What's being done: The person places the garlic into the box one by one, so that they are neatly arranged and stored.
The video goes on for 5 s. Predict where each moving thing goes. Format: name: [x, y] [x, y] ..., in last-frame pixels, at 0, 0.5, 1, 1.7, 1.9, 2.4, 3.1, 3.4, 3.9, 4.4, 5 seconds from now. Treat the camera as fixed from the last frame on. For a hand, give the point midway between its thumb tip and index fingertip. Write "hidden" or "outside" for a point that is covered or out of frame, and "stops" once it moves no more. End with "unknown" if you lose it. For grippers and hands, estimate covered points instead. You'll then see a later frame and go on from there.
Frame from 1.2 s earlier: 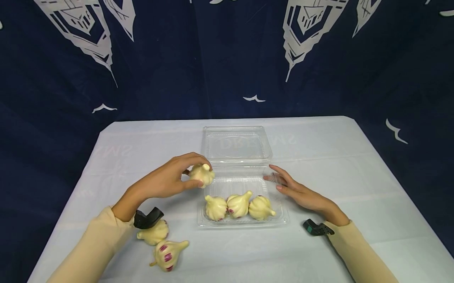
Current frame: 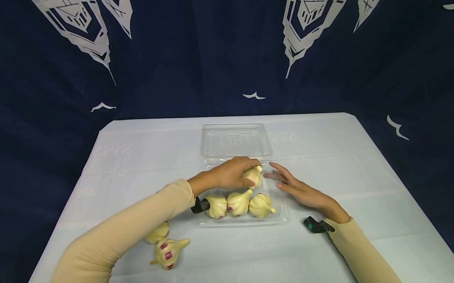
cream garlic bulb: [253, 177] [259, 182] stops
left hand: [262, 178] [269, 181] [269, 181] [266, 182] [266, 182] [270, 179] [264, 174] [258, 174] [235, 183] [199, 198] [156, 221]

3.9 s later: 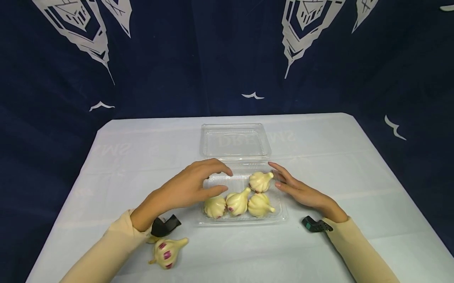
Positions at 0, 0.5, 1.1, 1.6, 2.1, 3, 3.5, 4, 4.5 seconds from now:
cream garlic bulb: [157, 234] [157, 234] [157, 234] [157, 234] [151, 228] [155, 226] [157, 223] [155, 205] [164, 193]
left hand: [234, 183] [199, 197] [155, 220] [151, 225] [154, 225] [162, 224] [163, 222] [160, 206] [169, 192]

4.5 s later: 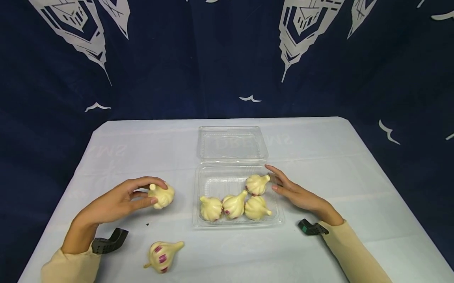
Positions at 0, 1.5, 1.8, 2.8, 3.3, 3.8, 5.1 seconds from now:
cream garlic bulb: [161, 195] [211, 182] [221, 181] [231, 183] [232, 185] [237, 185] [237, 184]
left hand: [166, 194] [219, 183] [231, 180] [241, 179] [242, 180] [239, 182] [223, 177]

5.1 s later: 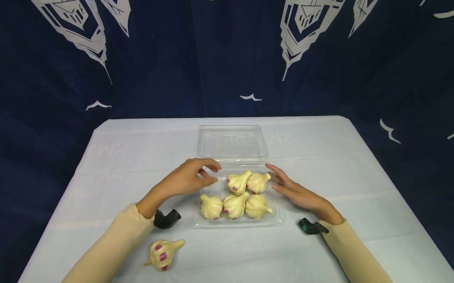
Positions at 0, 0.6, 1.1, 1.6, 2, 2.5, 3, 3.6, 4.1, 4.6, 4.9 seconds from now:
garlic bulb with purple patches: [163, 254] [163, 254] [163, 254] [163, 254] [164, 256] [165, 259] [165, 253] [171, 217] [183, 196] [197, 177] [203, 172]
left hand: [224, 176] [204, 188] [189, 220] [179, 243] [177, 252] [178, 259] [176, 257] [184, 219] [194, 196] [209, 177] [216, 172]

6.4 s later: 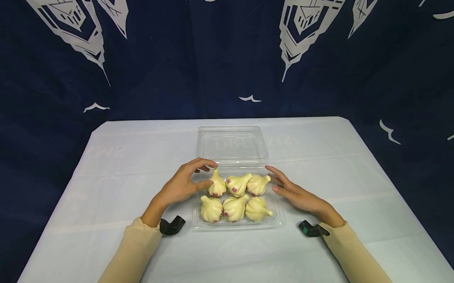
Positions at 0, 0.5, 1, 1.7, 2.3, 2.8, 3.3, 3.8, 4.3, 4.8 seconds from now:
clear plastic box's hinged lid: [233, 144] [233, 144] [233, 144] [233, 144] [233, 144] [233, 144] [230, 143] [230, 139] [232, 135] [232, 134]
left hand: [220, 175] [215, 169] [206, 162] [202, 153] [202, 146] [203, 144] [205, 147] [205, 147] [204, 144] [198, 138]

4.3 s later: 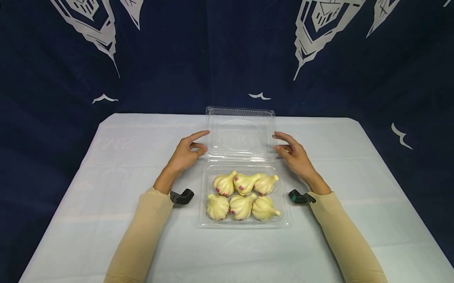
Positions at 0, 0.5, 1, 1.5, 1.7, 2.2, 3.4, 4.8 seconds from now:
clear plastic box's hinged lid: [241, 133] [241, 131] [242, 130] [243, 131] [244, 132] [246, 136] [249, 157] [251, 180]
left hand: [213, 141] [208, 135] [208, 137] [205, 141] [205, 141] [204, 145] [204, 171] [208, 206]
right hand: [280, 141] [285, 138] [288, 136] [291, 137] [293, 137] [296, 140] [311, 160] [315, 199]

